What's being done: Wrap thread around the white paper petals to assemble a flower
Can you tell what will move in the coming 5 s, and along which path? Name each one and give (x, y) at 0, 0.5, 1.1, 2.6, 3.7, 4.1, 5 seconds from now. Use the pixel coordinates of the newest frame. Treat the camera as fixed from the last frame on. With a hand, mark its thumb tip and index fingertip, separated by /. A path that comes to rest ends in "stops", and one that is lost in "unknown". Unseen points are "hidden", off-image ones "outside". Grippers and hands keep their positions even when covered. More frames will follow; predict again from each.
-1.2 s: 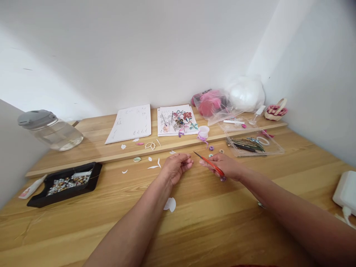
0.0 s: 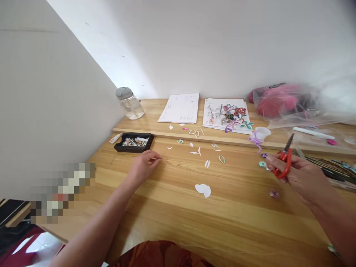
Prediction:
red-handled scissors: (285, 159) (289, 159) (292, 159) (271, 132) (290, 212) (266, 207) (264, 203)
white spool with purple thread: (260, 136) (260, 136) (260, 136) (262, 137) (271, 195) (267, 191) (267, 191)
thin gold thread: (162, 158) (156, 154) (156, 149) (258, 128) (239, 188) (242, 193) (243, 193)
left hand: (161, 158)/(162, 160) (155, 153)/(155, 154) (154, 152)/(155, 150) (268, 123)/(257, 129) (238, 187)/(234, 187) (238, 191)/(237, 190) (236, 196)/(240, 191)
right hand: (263, 159)/(270, 161) (267, 158)/(273, 161) (267, 159)/(275, 160) (265, 134)/(265, 137) (271, 209)/(277, 220) (245, 199)/(244, 205) (244, 197)/(246, 200)

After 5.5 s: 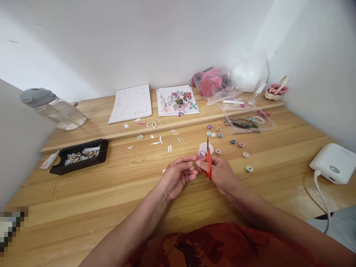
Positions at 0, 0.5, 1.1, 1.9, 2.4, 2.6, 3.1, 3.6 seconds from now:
red-handled scissors: (209, 159) (209, 159) (208, 160) (216, 158) (216, 170) stops
right hand: (195, 162)/(199, 165) (195, 162)/(197, 166) (195, 162)/(199, 165) (204, 165)/(211, 168) (204, 172)/(220, 181) (202, 172)/(218, 179) stops

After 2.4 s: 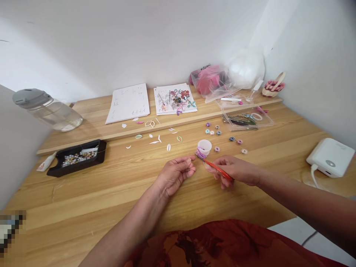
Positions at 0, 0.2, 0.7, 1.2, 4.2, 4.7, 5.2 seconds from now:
red-handled scissors: (215, 168) (213, 167) (213, 167) (214, 169) (263, 146) stops
thin gold thread: (194, 158) (193, 159) (193, 159) (193, 159) (209, 160) (199, 155) (208, 148)
right hand: (204, 169)/(219, 178) (202, 170)/(218, 176) (201, 170)/(218, 175) (201, 171)/(217, 174) (214, 161)/(212, 162) (202, 154)/(201, 156) (211, 148)/(210, 149)

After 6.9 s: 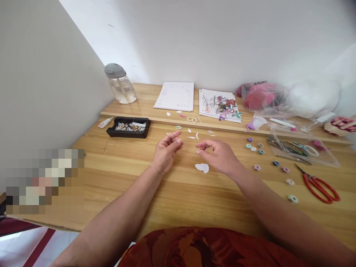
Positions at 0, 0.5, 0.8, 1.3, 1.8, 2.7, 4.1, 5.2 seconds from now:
white paper petal: (205, 147) (205, 147) (205, 147) (205, 147) (205, 147) (205, 147) (201, 147) (197, 141)
thin gold thread: (189, 147) (192, 149) (196, 149) (197, 150) (195, 152) (189, 148) stops
left hand: (183, 141)/(180, 133) (190, 147)/(191, 142) (194, 150)/(193, 145) (195, 151)/(191, 154) (196, 151)/(194, 153) (191, 148)/(186, 151) (192, 147)/(187, 151) (191, 145)/(188, 148)
right hand: (197, 152)/(197, 149) (195, 151)/(194, 147) (198, 148)/(198, 150) (204, 146)/(205, 148) (199, 151)/(200, 153) (208, 145)/(204, 144) (202, 146)/(202, 147) (199, 144)/(198, 142)

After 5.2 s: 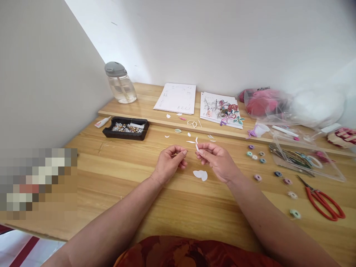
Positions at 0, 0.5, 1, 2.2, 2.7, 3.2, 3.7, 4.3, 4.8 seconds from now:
white paper petal: (197, 148) (191, 153) (191, 157) (192, 157) (194, 156) (192, 162) (191, 155) (193, 157) (193, 159)
thin gold thread: (187, 152) (189, 155) (189, 158) (188, 158) (187, 159) (188, 160) (189, 158) (189, 159) (190, 161)
left hand: (190, 151)/(186, 153) (192, 154)/(190, 155) (194, 156)/(191, 159) (191, 154)/(190, 158) (189, 154)/(192, 157) (193, 156)/(194, 156) (193, 156)/(188, 158) (195, 159)/(190, 160) (195, 159)/(191, 160)
right hand: (198, 151)/(197, 148) (191, 156)/(192, 153) (194, 154)/(195, 156) (195, 155)/(197, 157) (196, 154)/(198, 157) (193, 158)/(196, 161) (195, 157)/(195, 155) (195, 155)/(196, 158) (193, 158)/(195, 160)

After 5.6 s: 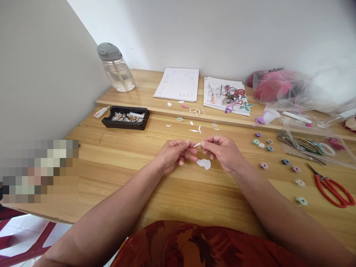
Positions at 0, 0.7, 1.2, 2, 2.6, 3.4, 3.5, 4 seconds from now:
left hand: (190, 141)/(196, 146) (196, 144)/(196, 148) (199, 150)/(195, 151) (197, 148)/(193, 152) (195, 146)/(197, 149) (200, 148)/(197, 148) stops

